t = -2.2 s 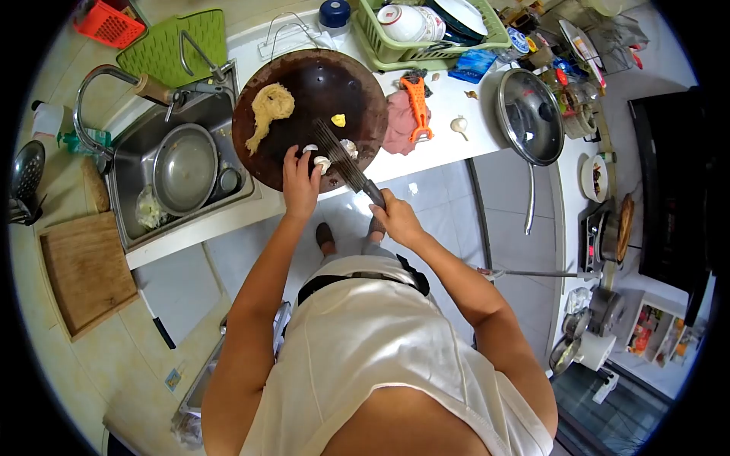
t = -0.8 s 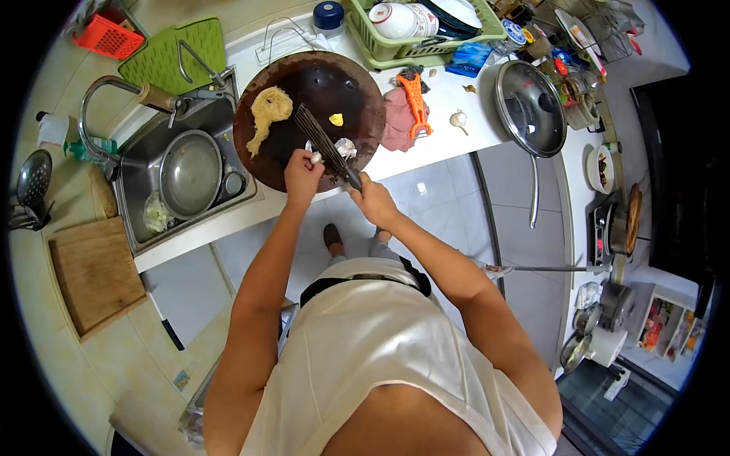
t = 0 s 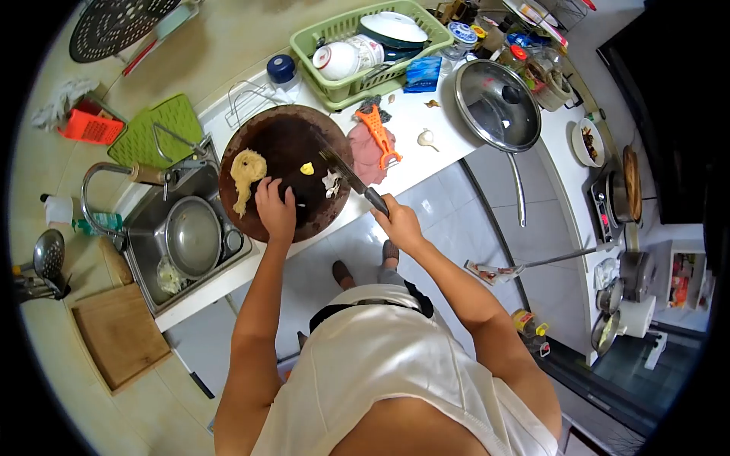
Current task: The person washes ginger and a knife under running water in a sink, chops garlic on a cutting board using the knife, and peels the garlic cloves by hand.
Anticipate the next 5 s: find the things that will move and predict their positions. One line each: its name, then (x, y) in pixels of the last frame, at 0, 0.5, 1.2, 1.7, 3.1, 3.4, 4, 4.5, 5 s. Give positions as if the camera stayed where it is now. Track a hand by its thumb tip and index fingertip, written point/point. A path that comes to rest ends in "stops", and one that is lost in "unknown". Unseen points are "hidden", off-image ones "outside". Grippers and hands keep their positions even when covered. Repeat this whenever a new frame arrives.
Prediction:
cleaver with striped blade: (351, 178) (427, 169) (429, 171) (339, 206) (342, 193) (334, 201) (332, 197) (329, 184) (421, 156)
garlic bulb with stem: (425, 138) (425, 138) (425, 138) (425, 138) (425, 138) (425, 138) (425, 138) (425, 138) (410, 149)
left hand: (288, 190)/(278, 180) (394, 104)/(394, 99) (374, 141)/(378, 131) (306, 203)/(304, 202) (305, 197)/(300, 194) (306, 203)/(302, 201) (308, 201)/(306, 199) (292, 198)/(287, 188) (422, 148)/(438, 140)
right hand: (374, 212)/(383, 205) (437, 206)/(438, 210) (444, 208)/(447, 207) (369, 233)/(376, 224) (361, 229)/(373, 225) (354, 236)/(366, 231) (349, 236)/(359, 234) (360, 220)/(370, 212) (451, 200)/(460, 196)

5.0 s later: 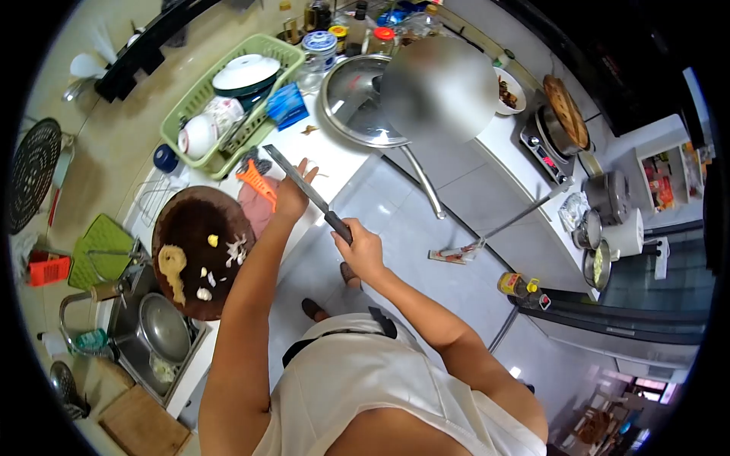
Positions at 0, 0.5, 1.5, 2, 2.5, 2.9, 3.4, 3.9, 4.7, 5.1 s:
cleaver with striped blade: (307, 192) (290, 187) (218, 210) stops
garlic bulb with stem: (292, 191) (279, 211) (219, 277) (217, 284) (214, 283) (212, 291) (214, 288) (209, 273) (203, 248) (201, 262)
left hand: (304, 185)/(315, 170) (283, 214)/(278, 208) (221, 278)/(215, 267) (219, 283)/(219, 272) (218, 283)/(213, 273) (200, 280)/(209, 278) (202, 283)/(213, 279) (204, 261)/(216, 248) (196, 253)/(206, 252) (187, 257)/(207, 257)
right hand: (335, 234)/(344, 225) (318, 226)/(323, 208) (212, 271)/(221, 267) (213, 280)/(220, 279) (206, 266)/(217, 276) (203, 278)/(210, 280) (202, 267)/(207, 267) (198, 272)/(205, 268) (203, 254)/(220, 256) (204, 266)/(215, 265)

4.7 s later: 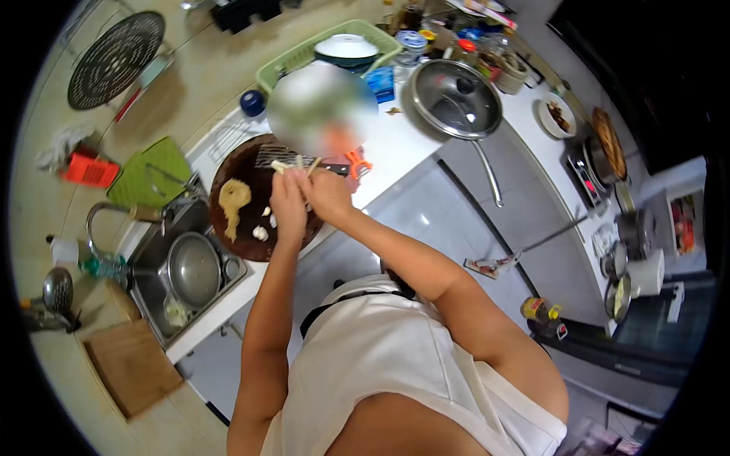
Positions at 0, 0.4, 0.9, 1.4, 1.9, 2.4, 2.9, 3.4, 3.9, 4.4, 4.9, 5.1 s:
garlic bulb with stem: (297, 171) (288, 185) (293, 198) (297, 204) (285, 207) (285, 210) (278, 204) (281, 212) (287, 213) (284, 215) hidden hidden
left hand: (288, 173)/(295, 178) (274, 179)/(293, 185) (287, 189)/(293, 197) (287, 198)/(291, 187) (267, 191)/(283, 193) (264, 194)/(287, 201) (256, 197)/(283, 197) (258, 197)/(286, 203) (270, 195)/(288, 200) (265, 200)/(286, 200) (256, 200)/(267, 204) (252, 204)/(258, 209)
right hand: (298, 174)/(310, 184) (293, 186)/(302, 192) (305, 167)/(302, 181) (290, 185)/(295, 199) (282, 207)/(281, 194) (284, 209)/(292, 209) (276, 217)/(283, 204) (282, 204)/(284, 208) (288, 206)/(294, 200) (293, 206)/(291, 208) (315, 191)/(316, 194) (320, 192)/(311, 180)

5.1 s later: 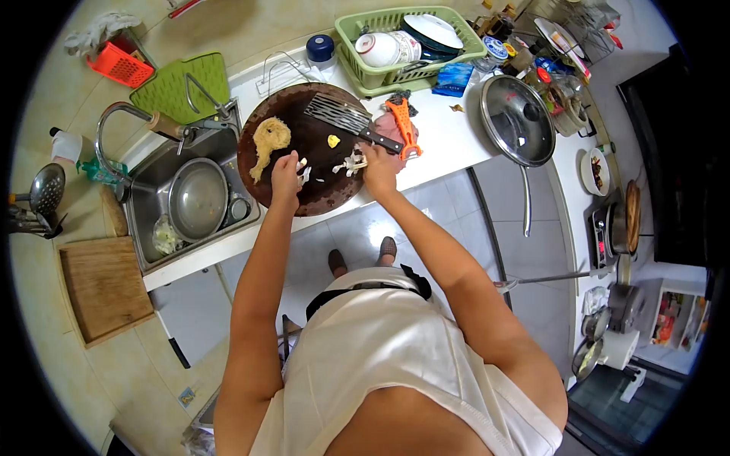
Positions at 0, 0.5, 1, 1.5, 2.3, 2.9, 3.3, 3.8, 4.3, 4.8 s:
bunch of garlic skins and stalks: (352, 164) (328, 181) (305, 183) (325, 183) (324, 186) (214, 213) (171, 226) (168, 226) (162, 237) hidden
left hand: (295, 151)/(299, 157) (282, 160)/(282, 164) (283, 155)/(273, 154) (300, 157)/(290, 149) (275, 197)/(270, 191) (184, 263)/(183, 263) (166, 234)/(169, 237) (160, 233)/(161, 232) (141, 231)/(140, 226) (135, 231)/(135, 225)
right hand: (368, 161)/(363, 147) (336, 176)/(332, 172) (313, 177)/(309, 170) (327, 184)/(322, 162) (332, 179)/(325, 172) (214, 220)/(210, 215) (167, 230)/(168, 225) (163, 230)/(165, 226) (160, 241)/(164, 228) (166, 244)/(160, 237)

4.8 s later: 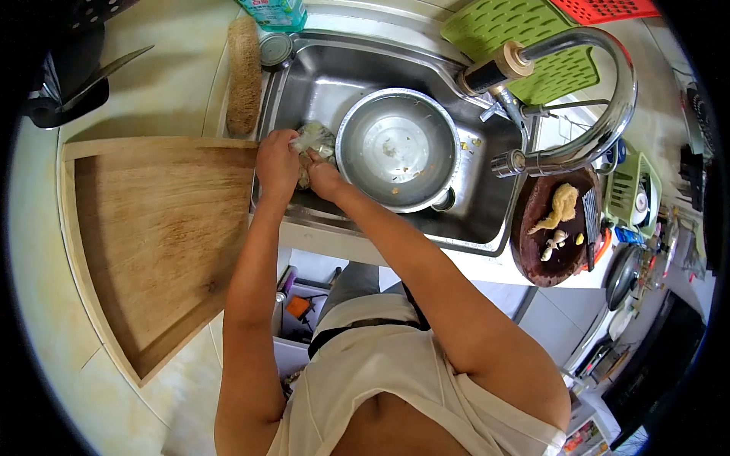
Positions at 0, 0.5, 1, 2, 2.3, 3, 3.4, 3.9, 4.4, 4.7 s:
cleaver with striped blade: (591, 227) (591, 227) (591, 227) (591, 227) (591, 227) (591, 227) (592, 226) (597, 240) (583, 263) (581, 267)
plump garlic clove: hidden hidden hidden hidden hidden hidden (567, 241) (582, 264) (578, 269) (577, 268)
left hand: (288, 145)/(293, 134) (304, 157)/(306, 143) (308, 170)/(308, 167) (360, 156)/(364, 145) (403, 186)/(396, 172) (518, 241)/(519, 228) (569, 242)/(570, 233) (577, 267)/(580, 265) stops
right hand: (311, 176)/(301, 158) (403, 152)/(403, 156) (334, 168)/(333, 165) (410, 189)/(406, 186) (459, 204)/(455, 197) (565, 287)/(564, 274) (591, 258)/(599, 247) (598, 271)/(605, 264) (584, 297)/(587, 293) (585, 297)/(585, 294)

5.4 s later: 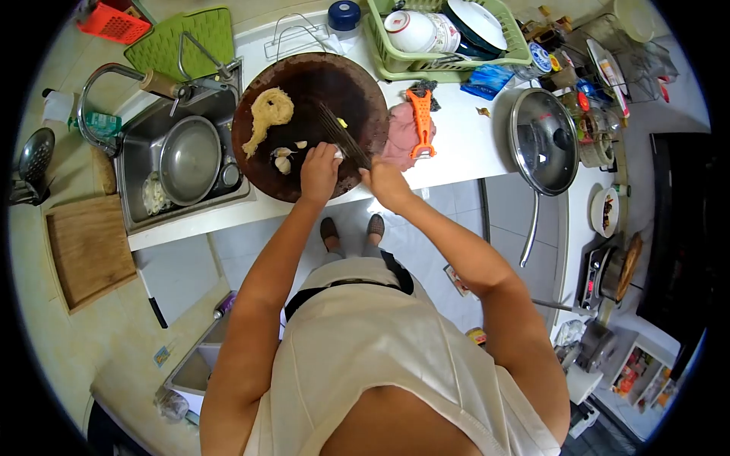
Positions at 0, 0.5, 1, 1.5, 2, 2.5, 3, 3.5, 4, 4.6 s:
plump garlic clove: (339, 154) (336, 159) (327, 169) (325, 165) (333, 161) (333, 160) (330, 160) (322, 166) stops
left hand: (338, 160)/(335, 152) (331, 167)/(329, 152) (328, 172)/(328, 160) (329, 169)/(316, 162) (330, 166)/(327, 155) (330, 165)/(327, 160) (336, 164)/(328, 156) (329, 173)/(318, 163) (276, 166)/(270, 154) (296, 148)/(291, 145)
right hand: (363, 169)/(375, 166) (352, 161)/(363, 157) (354, 160)/(367, 157) (358, 165)/(371, 158) (367, 182)/(379, 175) (364, 175)/(376, 169) (348, 162)/(360, 156) (358, 159)/(370, 153) (363, 167)/(376, 160) (359, 174)/(370, 167)

